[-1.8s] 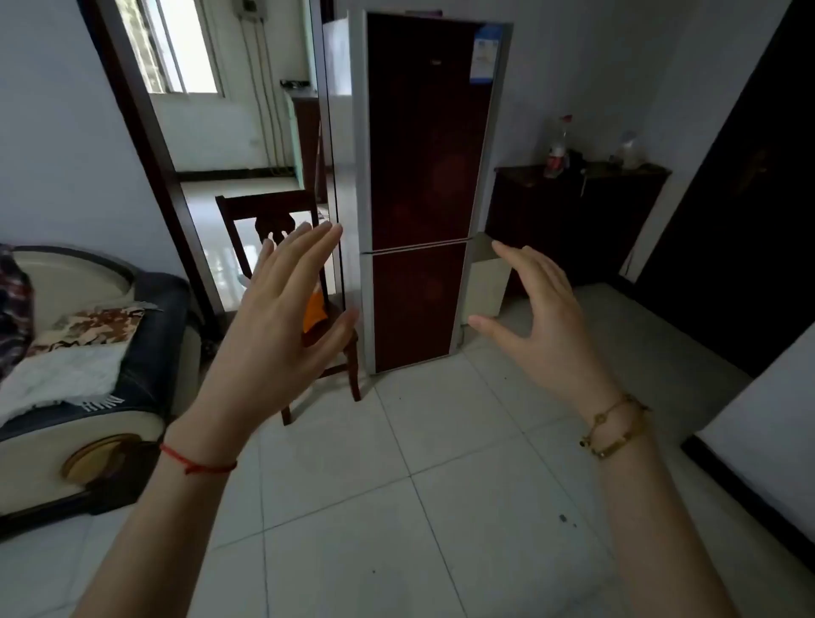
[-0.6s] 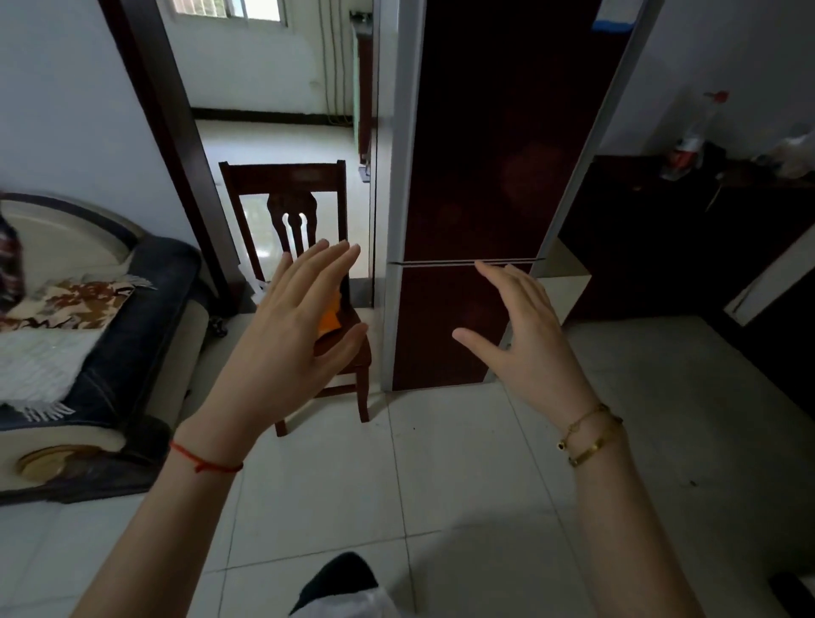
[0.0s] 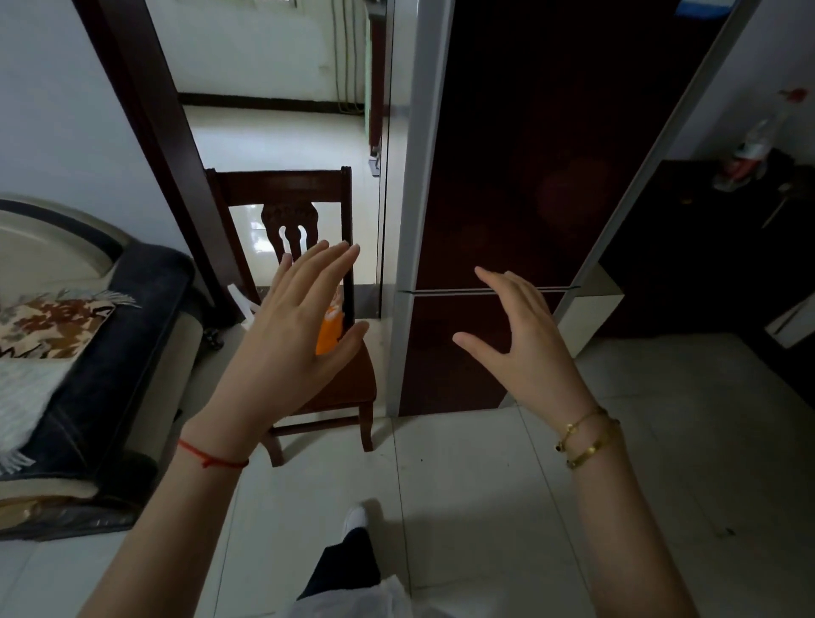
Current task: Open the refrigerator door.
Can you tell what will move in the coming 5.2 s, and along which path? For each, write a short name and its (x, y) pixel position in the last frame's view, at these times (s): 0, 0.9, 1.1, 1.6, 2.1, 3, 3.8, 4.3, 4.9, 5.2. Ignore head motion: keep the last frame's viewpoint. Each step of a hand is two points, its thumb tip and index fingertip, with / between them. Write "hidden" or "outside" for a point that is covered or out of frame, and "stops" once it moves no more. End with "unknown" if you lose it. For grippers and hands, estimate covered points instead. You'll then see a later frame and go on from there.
dark red upper refrigerator door: (541, 140) (541, 140) (541, 140) (541, 140) (541, 140) (559, 113) (567, 147) (657, 176) (730, 203) (741, 203)
left hand: (367, 322)/(357, 246) (389, 188)/(389, 141) (396, 183)/(393, 137) (418, 164)/(405, 114) (418, 156)/(402, 104) (405, 163)/(421, 140) (441, 144)/(458, 108) (490, 168)/(513, 128) (553, 213)/(587, 168) (591, 229)/(628, 183)
right hand: (456, 332)/(478, 267) (428, 212)/(450, 176) (432, 203)/(453, 169) (446, 181)/(464, 149) (428, 165)/(447, 129) (422, 138)/(462, 96) (469, 170)/(484, 118) (537, 205)/(565, 155) (651, 246)/(698, 192) (675, 238)/(754, 202)

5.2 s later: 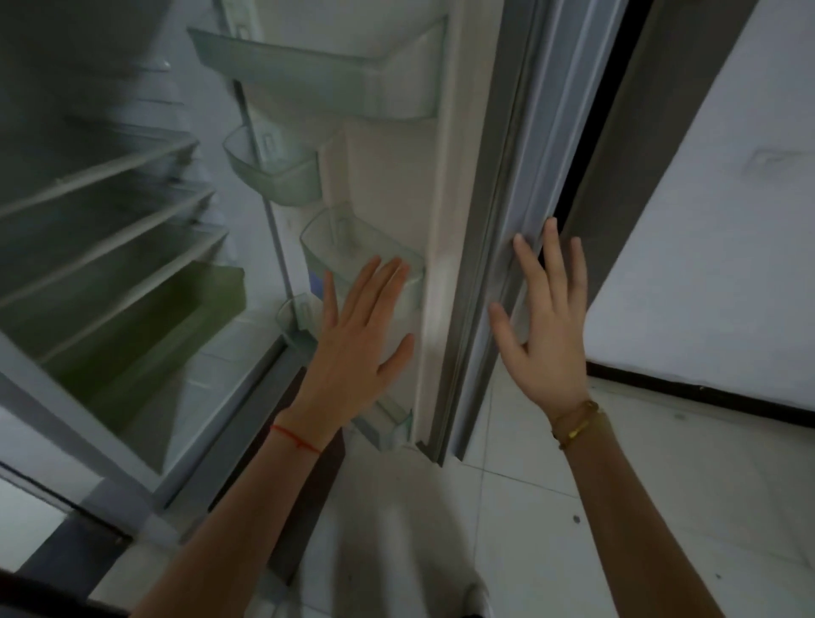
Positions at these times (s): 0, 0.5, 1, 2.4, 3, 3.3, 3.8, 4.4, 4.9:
dark red upper refrigerator door: (414, 204) (419, 191) (415, 173) (359, 155) (327, 151) (307, 153) (280, 160) stops
left hand: (411, 329)/(400, 267) (467, 299)/(452, 244) (509, 267)/(493, 218) (521, 190)/(515, 159) (508, 174)/(500, 147) (504, 162)/(494, 137) (491, 165)/(484, 131) (491, 168)/(486, 134) (506, 186)/(500, 145)
right hand: (495, 296)/(524, 239) (531, 274)/(564, 208) (558, 244)/(583, 184) (527, 175)/(545, 132) (503, 154)/(517, 114) (494, 148)/(503, 106) (485, 145)/(486, 105) (491, 147)/(490, 106) (518, 167)/(508, 136)

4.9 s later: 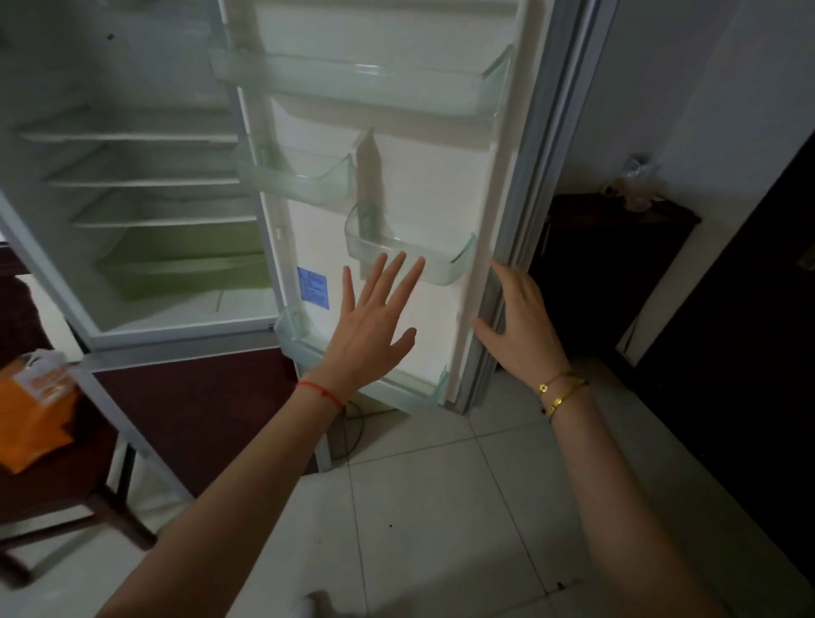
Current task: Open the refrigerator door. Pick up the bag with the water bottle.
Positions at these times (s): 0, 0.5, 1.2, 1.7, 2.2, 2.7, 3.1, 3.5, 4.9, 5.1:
dark red upper refrigerator door: (382, 185) (320, 322) stops
orange and white bag: (34, 410) (34, 410) (34, 410) (34, 410) (34, 410) (34, 410) (34, 410) (34, 410) (13, 424) (5, 421)
left hand: (414, 326)/(416, 257) (253, 447)/(231, 363) outside outside outside outside outside outside outside outside
right hand: (471, 315)/(495, 260) (338, 428)/(346, 346) (72, 553)/(55, 455) outside outside outside outside outside (6, 353)/(39, 350) outside/(21, 352)

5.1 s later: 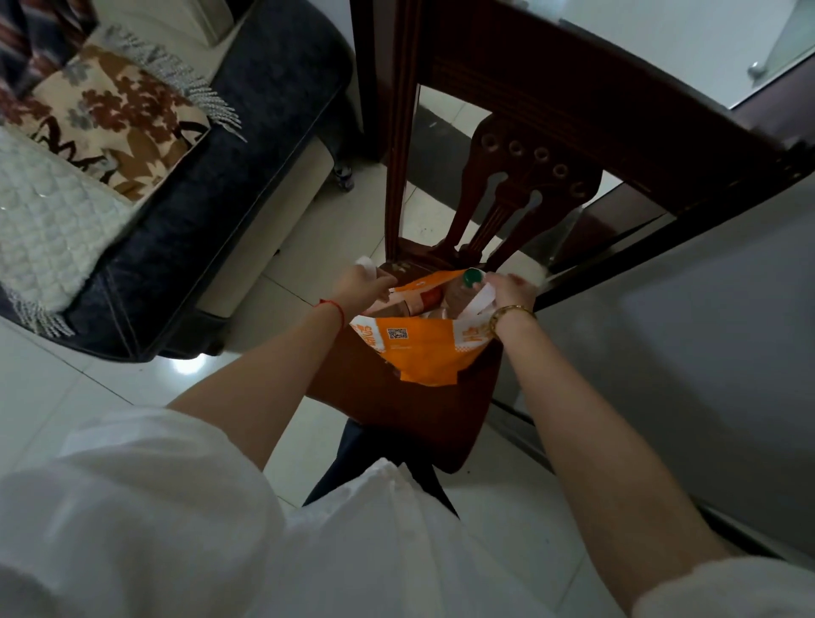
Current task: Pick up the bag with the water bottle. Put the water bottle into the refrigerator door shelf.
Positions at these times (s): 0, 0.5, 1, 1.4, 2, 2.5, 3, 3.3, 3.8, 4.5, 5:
orange and white bag: (424, 334) (422, 336) (446, 376) (446, 480) outside outside outside outside outside outside outside
red-capped water bottle with blue label: hidden (436, 326) (453, 385) (469, 523) outside outside outside outside outside outside outside
green-capped water bottle: (462, 292) (462, 292) (473, 327) (492, 415) (533, 580) outside outside outside outside outside outside
left hand: (394, 280)/(392, 286) (367, 280)/(372, 291) (403, 336)/(425, 345) (426, 433)/(456, 444) outside outside unknown
right hand: (476, 279)/(498, 280) (479, 281)/(482, 273) (541, 368)/(533, 353) (568, 470)/(569, 465) outside outside outside outside outside outside outside

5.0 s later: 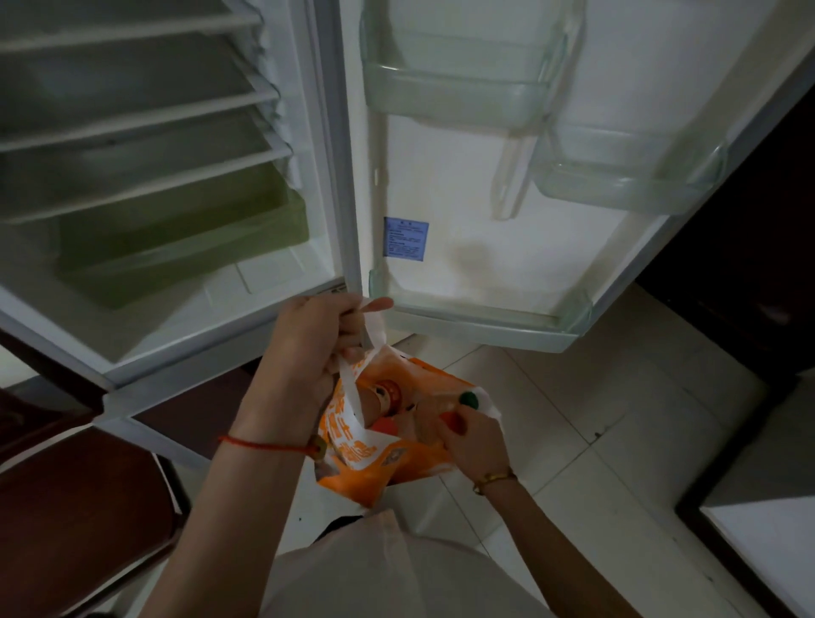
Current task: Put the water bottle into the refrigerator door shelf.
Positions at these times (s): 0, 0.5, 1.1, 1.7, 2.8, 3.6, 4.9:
orange and white bag: (392, 431) (389, 415) (365, 361) (357, 352) (375, 385) (346, 417) (359, 368)
red-capped water bottle with blue label: (434, 420) (446, 379) (427, 246) (400, 270) stops
red-capped water bottle with red label: (386, 429) (407, 417) (386, 367) (370, 357) (398, 403) (392, 399) (434, 276)
green-capped water bottle: (461, 403) (444, 416) (406, 356) (391, 345) hidden hidden (378, 360)
left hand: (361, 300)/(393, 307) (383, 280)/(412, 291) (347, 260)/(372, 267) (334, 257)/(359, 264) (357, 283)/(383, 287) (320, 296)/(352, 300) (338, 274)/(365, 277)
right hand: (427, 414)/(440, 422) (445, 346)/(459, 339) (432, 209)/(444, 207) (388, 234)/(406, 234) (417, 388)/(427, 405) (388, 402)/(394, 393) (453, 256)/(443, 239)

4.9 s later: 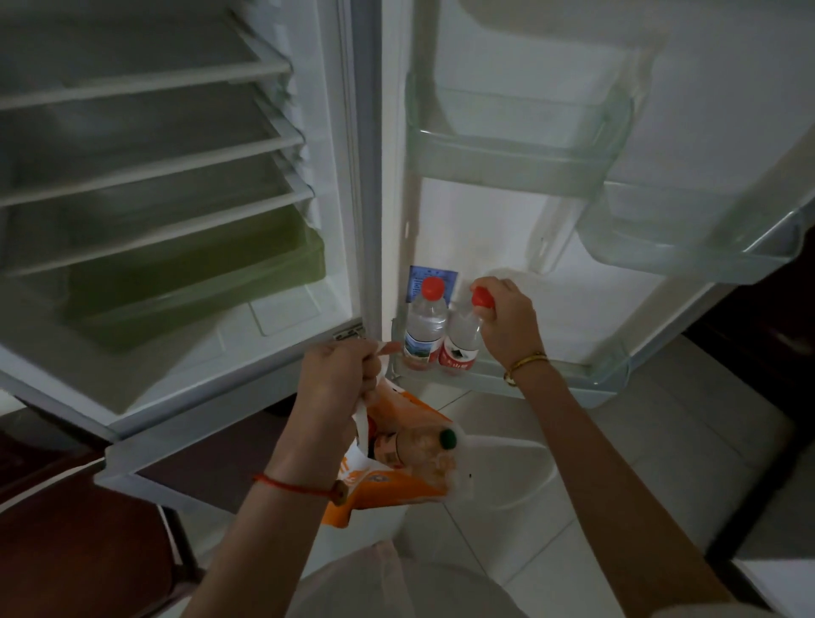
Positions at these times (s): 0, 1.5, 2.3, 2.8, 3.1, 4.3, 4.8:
orange and white bag: (395, 456) (399, 526) (385, 474) (418, 458) (457, 459) (538, 520) (582, 545)
green-capped water bottle: (415, 446) (426, 489) (470, 437) (538, 335) (531, 334) (573, 358) (573, 358)
left hand: (371, 345)/(400, 349) (382, 377)/(414, 384) (398, 342)/(404, 347) (415, 333)/(438, 341) (439, 335)/(463, 343) (514, 366)/(554, 381) (544, 376)/(617, 414)
right hand: (488, 313)/(476, 294) (454, 457)/(462, 486) (488, 405)/(497, 379) (570, 326)/(571, 296) (545, 317)/(544, 291) (436, 473)/(455, 472) unknown

